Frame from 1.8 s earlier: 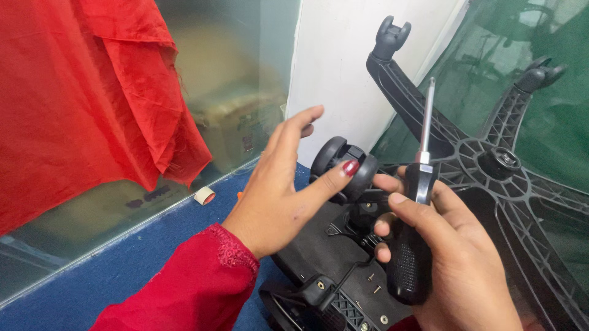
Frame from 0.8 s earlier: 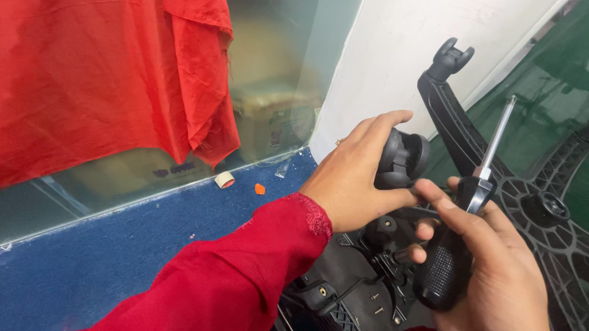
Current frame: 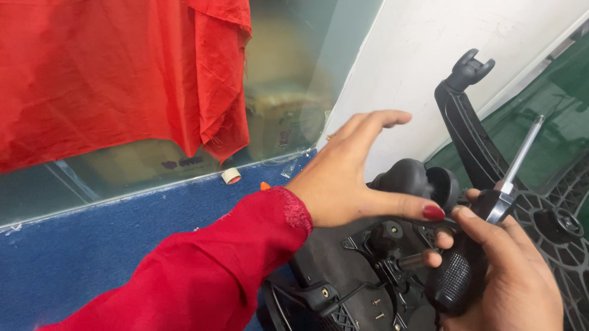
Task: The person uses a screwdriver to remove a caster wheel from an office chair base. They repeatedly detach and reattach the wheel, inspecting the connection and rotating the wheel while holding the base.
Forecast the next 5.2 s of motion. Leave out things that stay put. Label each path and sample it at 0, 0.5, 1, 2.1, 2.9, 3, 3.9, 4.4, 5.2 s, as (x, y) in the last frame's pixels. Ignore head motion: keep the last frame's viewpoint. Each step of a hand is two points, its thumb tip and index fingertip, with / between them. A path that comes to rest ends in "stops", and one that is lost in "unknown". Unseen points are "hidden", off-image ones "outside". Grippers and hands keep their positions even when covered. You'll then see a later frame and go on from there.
black-handled screwdriver: (484, 216) (496, 216) (488, 214) (492, 213) (489, 211) (488, 209) (495, 212) (499, 214) (488, 214)
black twin caster wheel: (419, 188) (412, 185) (410, 160) (415, 189) (418, 166) (415, 167) (420, 194) (431, 176) (426, 175)
left hand: (424, 217)/(402, 118) (418, 229)/(432, 151) (429, 199)/(413, 116) (419, 166)/(394, 131) (450, 197)/(433, 133) (453, 178)/(419, 135) (419, 170)/(409, 159) (472, 213)/(453, 136) (422, 153)/(419, 137)
right hand: (472, 217)/(470, 198) (483, 217)/(483, 200) (471, 217)/(476, 195) (474, 214)/(479, 194) (471, 212)/(473, 193) (469, 211)/(473, 191) (475, 212)/(480, 195) (491, 209)/(480, 198) (478, 210)/(479, 196)

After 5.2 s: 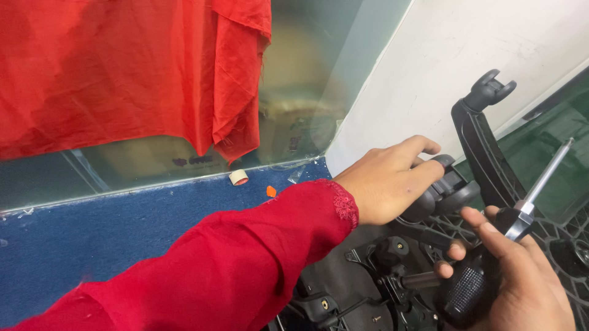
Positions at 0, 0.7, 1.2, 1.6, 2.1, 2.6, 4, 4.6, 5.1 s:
black-handled screwdriver: (502, 232) (507, 225) (508, 223) (503, 223) (520, 226) (522, 234) (501, 224) (512, 229) (517, 229)
black twin caster wheel: (442, 188) (441, 179) (414, 180) (426, 201) (440, 199) (441, 195) (423, 178) (426, 202) (443, 184)
left hand: (440, 165)/(437, 150) (463, 159)/(445, 142) (384, 103)/(385, 135) (442, 164)/(404, 124) (448, 247)/(452, 135) (460, 232)/(456, 166) (455, 166)/(419, 142) (471, 216)/(457, 168) (456, 226)/(459, 133)
right hand: (493, 226)/(494, 213) (494, 224)/(493, 205) (497, 221)/(494, 201) (492, 218)/(491, 203) (509, 219)/(508, 207) (515, 232)/(514, 219) (490, 223)/(491, 209) (496, 237)/(495, 218) (504, 234)/(504, 215)

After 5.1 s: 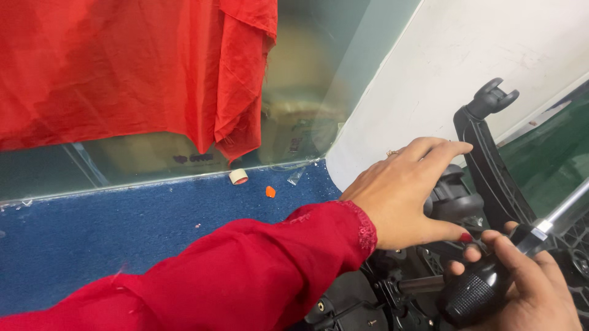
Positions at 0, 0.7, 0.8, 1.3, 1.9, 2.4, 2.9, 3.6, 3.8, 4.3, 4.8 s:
black-handled screwdriver: (520, 244) (518, 241) (516, 240) (522, 239) (517, 238) (512, 236) (507, 233) (509, 230) (517, 240) (527, 245) (522, 242)
black twin caster wheel: (449, 196) (422, 188) (422, 191) (445, 209) (448, 188) (431, 183) (426, 183) (418, 187) (427, 205) (440, 183) (421, 185)
left hand: (461, 238)/(468, 145) (415, 138)/(407, 154) (421, 138)/(407, 157) (470, 233)/(447, 154) (487, 176)/(455, 160) (447, 163)/(423, 152) (463, 179)/(419, 153) (423, 131)/(397, 164) (419, 145)/(405, 161) (468, 230)/(453, 146) (456, 143)/(430, 161)
right hand: (507, 247)/(507, 229) (507, 243)/(512, 227) (506, 241)/(510, 226) (509, 235)/(508, 225) (510, 241)/(509, 227) (503, 234)/(504, 221) (492, 237)/(486, 223) (474, 218)/(495, 214) (520, 221)/(512, 228) (528, 238)/(517, 229) (519, 236)/(513, 225)

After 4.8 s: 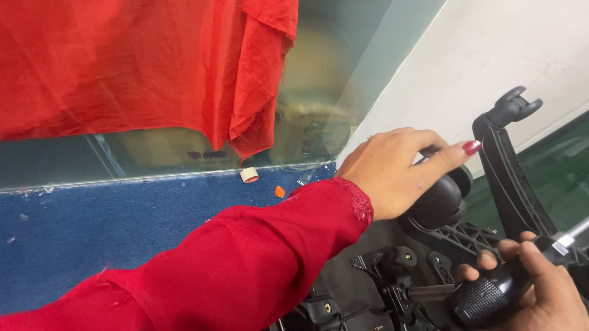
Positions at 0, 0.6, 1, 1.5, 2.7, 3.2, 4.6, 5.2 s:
black-handled screwdriver: (538, 256) (540, 257) (516, 252) (504, 249) (523, 268) (516, 284) outside outside
black twin caster wheel: (437, 190) (463, 191) (457, 187) (449, 217) (453, 191) (473, 209) (540, 260) (514, 271)
left hand: (477, 149)/(447, 166) (477, 233)/(459, 155) (500, 230)/(472, 155) (447, 192)/(421, 187) (465, 151)/(467, 164) (498, 252)/(503, 174) outside/(571, 245) (498, 273)/(503, 238)
right hand: (536, 249)/(530, 237) (535, 251)/(531, 238) (504, 245)/(503, 239) (497, 249)/(489, 234) (534, 268)/(509, 251) (494, 287)/(484, 263) outside outside

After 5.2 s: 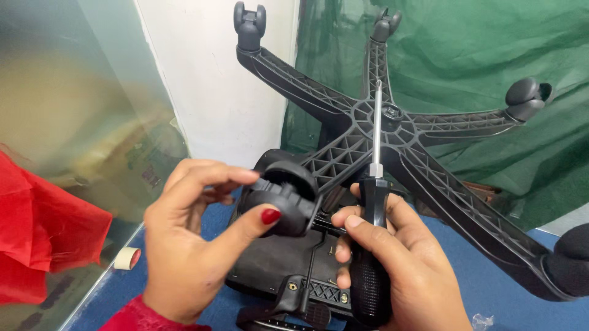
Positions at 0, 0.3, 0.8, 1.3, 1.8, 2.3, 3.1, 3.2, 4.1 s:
black-handled screwdriver: (374, 202) (375, 201) (361, 198) (358, 195) (361, 192) (358, 188) (332, 175) (335, 172) (344, 171)
black twin caster wheel: (281, 196) (260, 167) (235, 188) (269, 190) (268, 193) (246, 174) (243, 213) (244, 218) (261, 186)
left hand: (272, 209)/(253, 178) (308, 166)/(262, 117) (192, 160)/(210, 148) (322, 215)/(255, 122) (274, 171)/(269, 137) (305, 176)/(238, 113) (174, 150)/(208, 161) (197, 169)/(217, 172) (302, 217)/(254, 136)
right hand: (357, 219)/(353, 190) (360, 220)/(354, 192) (347, 217)/(339, 188) (342, 215)/(333, 191) (344, 210)/(339, 184) (342, 203)/(335, 177) (314, 190)/(309, 164) (320, 184)/(314, 164) (331, 164)/(322, 166)

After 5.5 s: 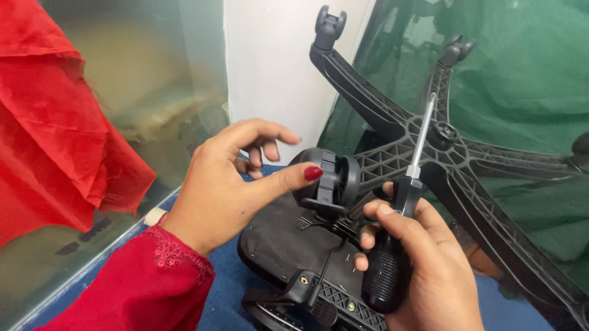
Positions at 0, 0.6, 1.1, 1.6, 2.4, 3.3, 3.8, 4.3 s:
black-handled screwdriver: (405, 200) (402, 205) (405, 204) (404, 204) (390, 198) (404, 203) stops
black twin caster wheel: (325, 180) (336, 156) (305, 169) (339, 173) (322, 153) (324, 151) (298, 163) (323, 180)
left hand: (311, 178)/(294, 148) (379, 160)/(344, 112) (301, 165)/(287, 121) (382, 200)/(353, 131) (368, 162)/(331, 110) (379, 176)/(320, 87) (261, 132)/(275, 131) (321, 215)/(305, 108)

